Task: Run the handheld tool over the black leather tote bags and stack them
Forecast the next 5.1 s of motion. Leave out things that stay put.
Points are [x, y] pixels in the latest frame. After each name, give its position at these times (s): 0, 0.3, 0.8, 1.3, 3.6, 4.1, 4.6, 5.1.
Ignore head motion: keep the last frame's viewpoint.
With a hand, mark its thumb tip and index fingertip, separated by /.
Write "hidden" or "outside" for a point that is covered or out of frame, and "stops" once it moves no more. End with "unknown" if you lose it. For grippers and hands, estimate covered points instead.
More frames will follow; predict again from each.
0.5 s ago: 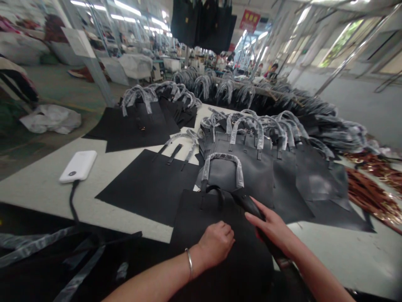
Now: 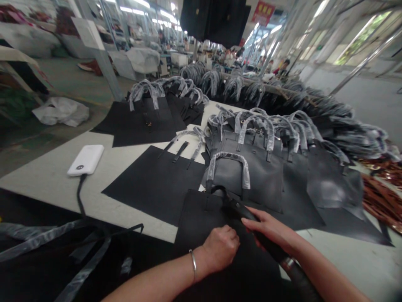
black handheld trimmer tool: [254, 225] [249, 224] [240, 225] [213, 207] [335, 250] [279, 253] [268, 245] [255, 236]
black leather tote panel with wrapped handle: [156, 182] [156, 182] [156, 182] [156, 182] [228, 255] [222, 260] [219, 255] [216, 262]
left hand: [237, 245]/[235, 246] [236, 246]/[236, 246] [235, 254]/[236, 251] unknown
right hand: [244, 221]/[239, 213] [235, 220]/[230, 208] [235, 229]/[228, 210] [207, 212]/[206, 194] [331, 252]/[330, 232] [272, 251]/[264, 232] [265, 247]/[259, 229] [258, 248]/[254, 225]

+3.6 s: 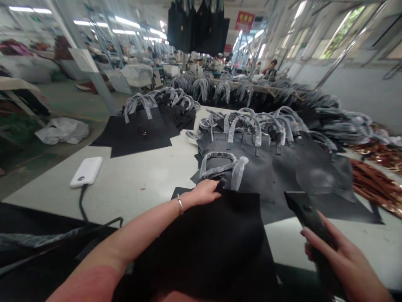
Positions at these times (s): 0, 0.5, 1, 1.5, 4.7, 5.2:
black handheld trimmer tool: [311, 226] [266, 238] [256, 232] [243, 224] hidden [284, 229]
black leather tote panel with wrapped handle: [217, 243] [217, 252] [214, 247] [209, 253] [150, 188] [150, 188]
left hand: [220, 195]/[224, 190] [226, 206]/[226, 200] [226, 207]/[226, 200] [223, 200]/[220, 204] unknown
right hand: [304, 227]/[309, 212] [257, 235]/[254, 222] [251, 233]/[249, 219] [243, 233]/[243, 216] unknown

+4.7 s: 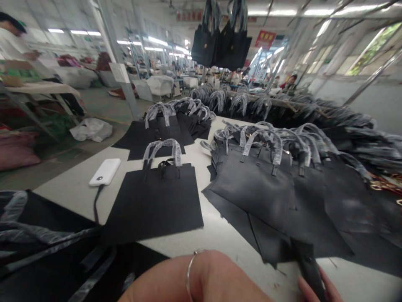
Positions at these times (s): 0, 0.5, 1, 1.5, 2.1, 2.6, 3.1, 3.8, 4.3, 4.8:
black handheld trimmer tool: hidden [312, 273] [313, 279] [311, 271] [337, 294] outside outside [360, 286] [359, 288] [338, 283]
black leather tote panel with gold clasp: [254, 189] [254, 189] [254, 189] [260, 186] [261, 188] [261, 217] [287, 287] [281, 271] [276, 270] [275, 270]

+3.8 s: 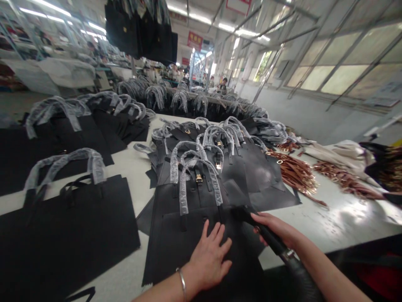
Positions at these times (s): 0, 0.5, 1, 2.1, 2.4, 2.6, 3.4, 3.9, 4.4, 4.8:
black handheld trimmer tool: [261, 230] [258, 233] [249, 237] [234, 225] [223, 238] [218, 239] [208, 248] [201, 233] [207, 217] [189, 234]
black leather tote panel with gold clasp: [207, 256] [204, 258] [204, 258] [202, 262] [200, 266] [200, 267] [200, 269] [199, 263] [199, 261] [195, 262]
left hand: [234, 264]/[233, 240] [234, 263]/[232, 239] [232, 263]/[230, 240] [228, 269]/[229, 247] [186, 224]/[187, 216] [181, 214]/[180, 213] [178, 211]/[181, 212] [179, 209]/[179, 207] [178, 210]/[176, 209] [161, 225]/[160, 220]
right hand: [249, 213]/[251, 218] [248, 224]/[247, 225] [238, 224]/[238, 229] [228, 223]/[228, 213] [219, 242]/[219, 225] [212, 246]/[215, 227] [203, 255]/[207, 230] [188, 225]/[188, 225] [195, 214]/[199, 204] [181, 238]/[184, 219]

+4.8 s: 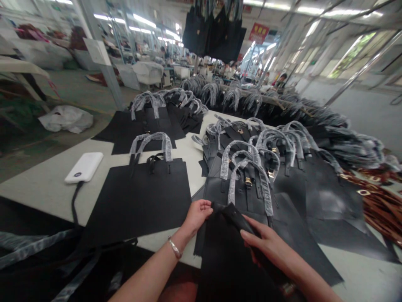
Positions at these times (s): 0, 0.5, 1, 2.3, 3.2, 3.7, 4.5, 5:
black handheld trimmer tool: [245, 230] [237, 224] [254, 221] [252, 233] [255, 239] [270, 249] [274, 260] [288, 252]
black leather tote panel with gold clasp: [245, 258] [242, 256] [248, 263] [249, 262] [247, 263] [250, 267] [248, 280] [251, 270]
left hand: [214, 210]/[212, 206] [216, 212]/[214, 208] [218, 221]/[226, 222] [213, 224]/[218, 228] [249, 193]/[252, 198] [243, 217]/[242, 220] [246, 233]/[248, 231] [257, 239]/[250, 232]
right hand: [240, 230]/[238, 215] [231, 218]/[227, 210] [248, 219]/[247, 207] [249, 226]/[245, 216] [256, 250]/[258, 229] [273, 263]/[270, 240] [275, 264]/[266, 242] [285, 250]/[284, 226]

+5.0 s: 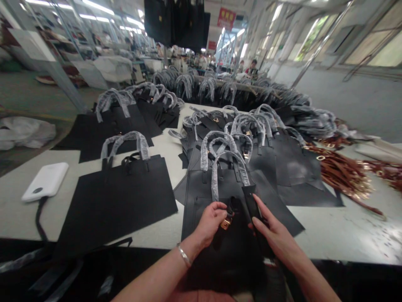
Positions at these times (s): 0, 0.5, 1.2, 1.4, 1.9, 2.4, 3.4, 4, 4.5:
black handheld trimmer tool: [256, 216] [246, 205] [261, 237] [262, 230] [261, 242] [253, 232] [217, 210] [210, 205] [266, 209]
black leather tote panel with gold clasp: [227, 239] [232, 244] [234, 247] [233, 245] [234, 249] [235, 246] [229, 230] [228, 234] [231, 241]
left hand: [231, 212]/[227, 208] [239, 212]/[232, 208] [239, 211]/[237, 212] [238, 210]/[236, 212] [242, 225]/[236, 216] [241, 230]/[240, 219] [197, 214]/[198, 216] [197, 213]/[197, 215] [204, 205]/[198, 206]
right hand: [253, 215]/[254, 197] [241, 215]/[240, 215] [272, 245]/[263, 228] [270, 234]/[263, 219] [273, 253]/[263, 236] [261, 241]/[258, 227] [209, 204]/[207, 199] [203, 199]/[203, 192] [267, 209]/[265, 197]

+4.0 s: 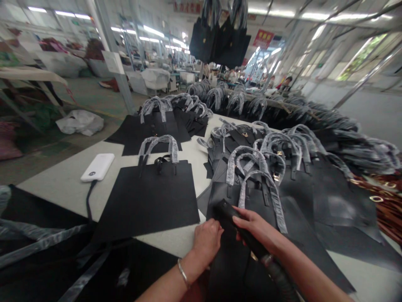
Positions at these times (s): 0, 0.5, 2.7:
black handheld trimmer tool: [240, 226] [312, 251] hidden
black leather tote panel with gold clasp: [254, 264] [258, 275] [264, 260]
left hand: [220, 229]/[220, 231] [228, 222]/[222, 222] [299, 227]/[290, 231]
right hand: [235, 218]/[231, 209] [316, 252]/[308, 234] unknown

